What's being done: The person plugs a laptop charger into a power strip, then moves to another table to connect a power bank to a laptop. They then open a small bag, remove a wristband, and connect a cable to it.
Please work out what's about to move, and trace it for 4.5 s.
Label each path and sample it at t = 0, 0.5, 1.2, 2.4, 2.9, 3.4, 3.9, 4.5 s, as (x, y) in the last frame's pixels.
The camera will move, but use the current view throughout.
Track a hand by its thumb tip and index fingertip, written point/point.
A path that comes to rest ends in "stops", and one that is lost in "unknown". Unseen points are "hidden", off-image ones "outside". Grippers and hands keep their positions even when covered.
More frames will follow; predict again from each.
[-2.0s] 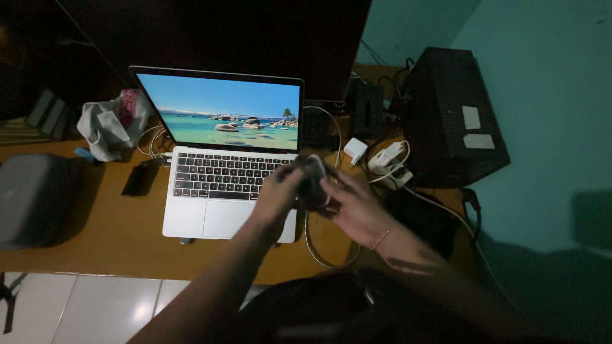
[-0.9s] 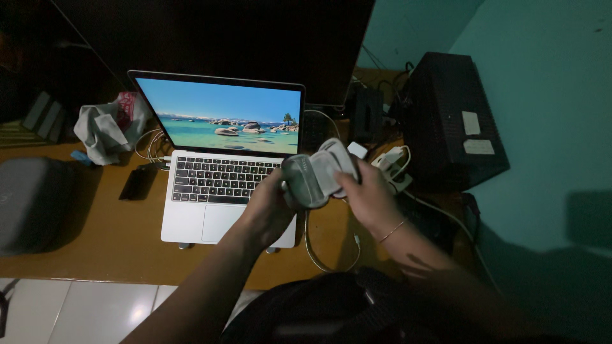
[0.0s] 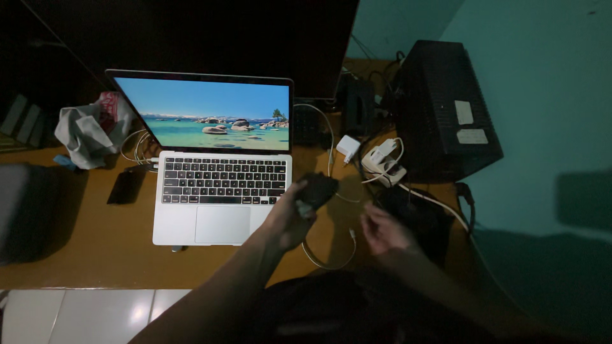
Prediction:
small dark clamshell case: (317, 190) (310, 216) (303, 190) (291, 264) (336, 226) (330, 206) stops
small crumpled white wipe: (304, 208) (297, 210) (286, 213) hidden hidden hidden hidden hidden
left hand: (302, 183)/(314, 184) (303, 212)/(308, 209) (292, 187)/(299, 200) (298, 241)/(306, 259) (324, 213)/(319, 221) (315, 209)/(313, 214) (276, 203)/(283, 224) (132, 208)/(153, 210)
right hand: (374, 214)/(368, 205) (386, 205)/(382, 200) (392, 207)/(397, 209) (374, 225)/(373, 219) (339, 227)/(341, 213) (338, 222)/(346, 196) (284, 216)/(281, 211) (136, 207)/(136, 204)

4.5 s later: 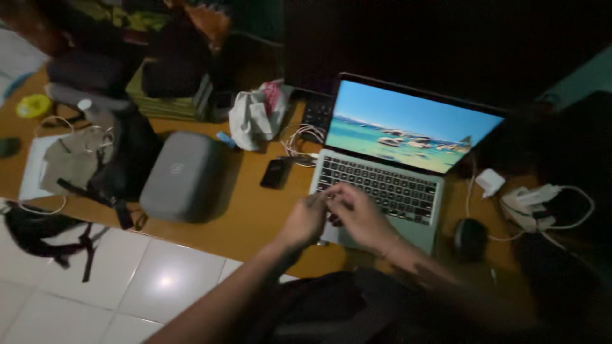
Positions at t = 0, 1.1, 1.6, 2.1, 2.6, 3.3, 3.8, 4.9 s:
small crumpled white wipe: hidden hidden hidden hidden hidden hidden (176, 149) (67, 88)
left hand: (322, 199)/(334, 205) (124, 172)/(108, 138) (183, 126)/(190, 112) (180, 98)/(184, 100) (161, 94)/(144, 43) (162, 73)/(155, 42) (165, 155)/(167, 141) (73, 93)/(74, 79)
right hand: (331, 201)/(325, 196) (167, 168)/(172, 133) (253, 178)/(254, 160) (273, 195)/(270, 190) (258, 199)/(256, 193) (244, 188)/(242, 183) (180, 157)/(176, 142) (109, 106)/(113, 95)

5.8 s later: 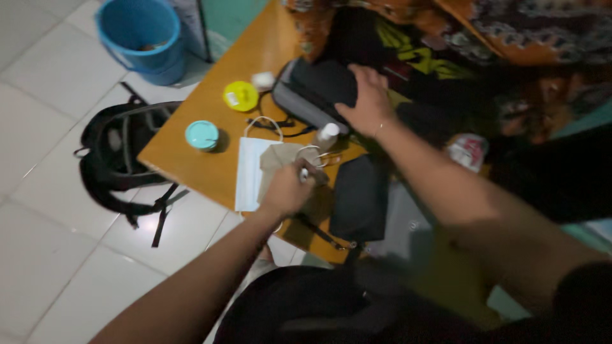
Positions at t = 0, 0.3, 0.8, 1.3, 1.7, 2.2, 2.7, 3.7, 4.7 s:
small crumpled white wipe: (304, 175) (348, 201) (339, 215) (336, 220) (335, 219) (335, 220) (336, 220) (342, 212) hidden
left hand: (312, 179)/(310, 173) (365, 216)/(343, 177) (363, 234)/(341, 182) (355, 231)/(338, 188) (354, 232)/(336, 189) (354, 232)/(336, 190) (356, 234)/(339, 191) (358, 221)/(342, 204) (352, 224)/(348, 204)
right hand: (339, 108)/(351, 66) (375, 191)/(374, 169) (374, 255)/(399, 217) (348, 241)/(345, 251) (352, 246)/(354, 251) (381, 231)/(430, 205) (382, 232)/(429, 207) (345, 243)/(339, 246) (384, 169)/(386, 171)

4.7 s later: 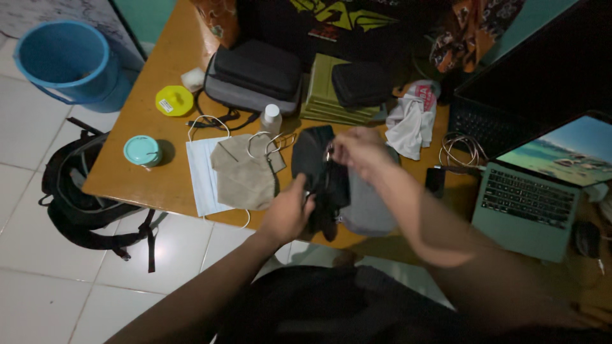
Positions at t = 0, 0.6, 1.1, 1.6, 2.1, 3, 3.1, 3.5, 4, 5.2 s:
small crumpled white wipe: hidden hidden hidden (285, 179) hidden hidden hidden hidden (301, 153) hidden
black zippered pouch with strap: (320, 175) (311, 161) (316, 169) (310, 170) (316, 173) stops
oblong black hard case: hidden hidden (329, 167) (324, 161) (329, 163) (348, 159) (351, 158) (366, 165) (357, 165) (347, 154)
short white cable: hidden hidden (311, 191) (311, 191) (324, 164) (330, 140) (332, 138) (321, 155) stops
left hand: (312, 199)/(304, 181) (316, 188)/(319, 166) (293, 183)/(294, 150) (292, 186)/(293, 152) (307, 185)/(302, 146) (308, 186)/(305, 147) (307, 185)/(304, 148) (310, 185)/(304, 147) (318, 144)/(325, 139) (327, 190)/(332, 195)
right hand: (336, 138)/(338, 139) (324, 157)/(330, 153) (335, 178)/(332, 155) (317, 185)/(337, 158) (321, 154)/(325, 159) (360, 142)/(336, 149) (363, 139)/(341, 145) (378, 153)/(351, 146) (374, 168)/(350, 162) (367, 135)/(360, 132)

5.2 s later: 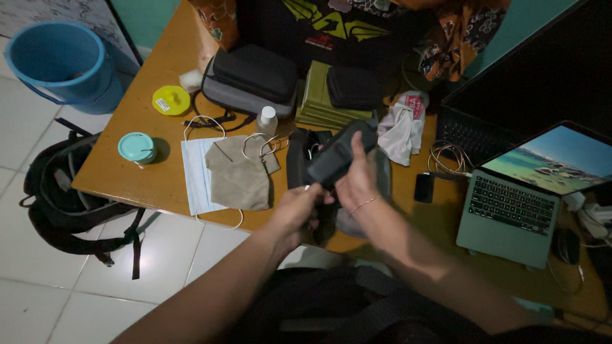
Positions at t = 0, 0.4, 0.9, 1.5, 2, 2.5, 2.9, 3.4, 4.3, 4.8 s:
small crumpled white wipe: hidden (326, 214) (340, 204) (321, 148) (342, 195) (324, 193) hidden hidden hidden hidden
oblong black hard case: (341, 154) (368, 156) (397, 164) (351, 188) (358, 163) (353, 166) (344, 175) (344, 176) (359, 181) (378, 195)
black handheld audio recorder: hidden hidden hidden hidden hidden (345, 174) (331, 179) (364, 143) (396, 167) (452, 193)
left hand: (321, 189)/(326, 194) (333, 206)/(334, 213) (345, 190)/(350, 195) (331, 150)/(337, 158) (350, 200)/(344, 194) (330, 164)/(342, 164) (314, 166)/(327, 182) (331, 160)/(335, 156) (361, 196)/(353, 183) (364, 211)/(347, 182)
right hand: (361, 135)/(354, 134) (386, 137)/(390, 129) (430, 150)/(400, 149) (349, 181)/(337, 171) (370, 136)/(357, 143) (368, 146)/(347, 152) (351, 173)/(344, 141) (358, 161)/(359, 142) (414, 146)/(377, 141) (470, 176)/(440, 166)

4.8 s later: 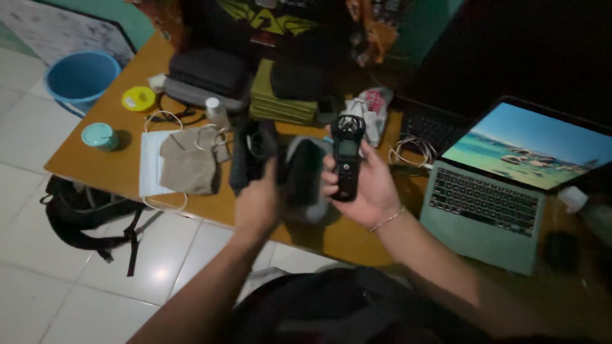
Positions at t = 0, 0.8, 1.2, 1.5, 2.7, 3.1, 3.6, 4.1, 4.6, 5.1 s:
small crumpled white wipe: hidden hidden (320, 151) (372, 134) (322, 125) (323, 121) (319, 123) (311, 134) (307, 137) (300, 144)
black handheld audio recorder: (346, 158) (463, 144) (429, 137) (402, 129) (365, 121) (363, 117) (359, 118) (346, 140) (342, 136) (335, 139)
left hand: (288, 189)/(272, 161) (260, 184)/(255, 167) (338, 143)/(339, 132) (412, 139)/(403, 116) (339, 108)/(343, 131) (336, 102)/(357, 118) (334, 100)/(370, 110) (331, 118)/(339, 138) (325, 120)/(338, 138) (317, 126)/(341, 132)
right hand: (362, 140)/(330, 130) (482, 129)/(446, 122) (450, 126)/(413, 121) (416, 154)/(398, 124) (408, 130)/(376, 122) (390, 142)/(386, 120) (367, 164)/(378, 130) (378, 143)/(350, 143) (374, 156)/(353, 146) (364, 167)/(348, 150)

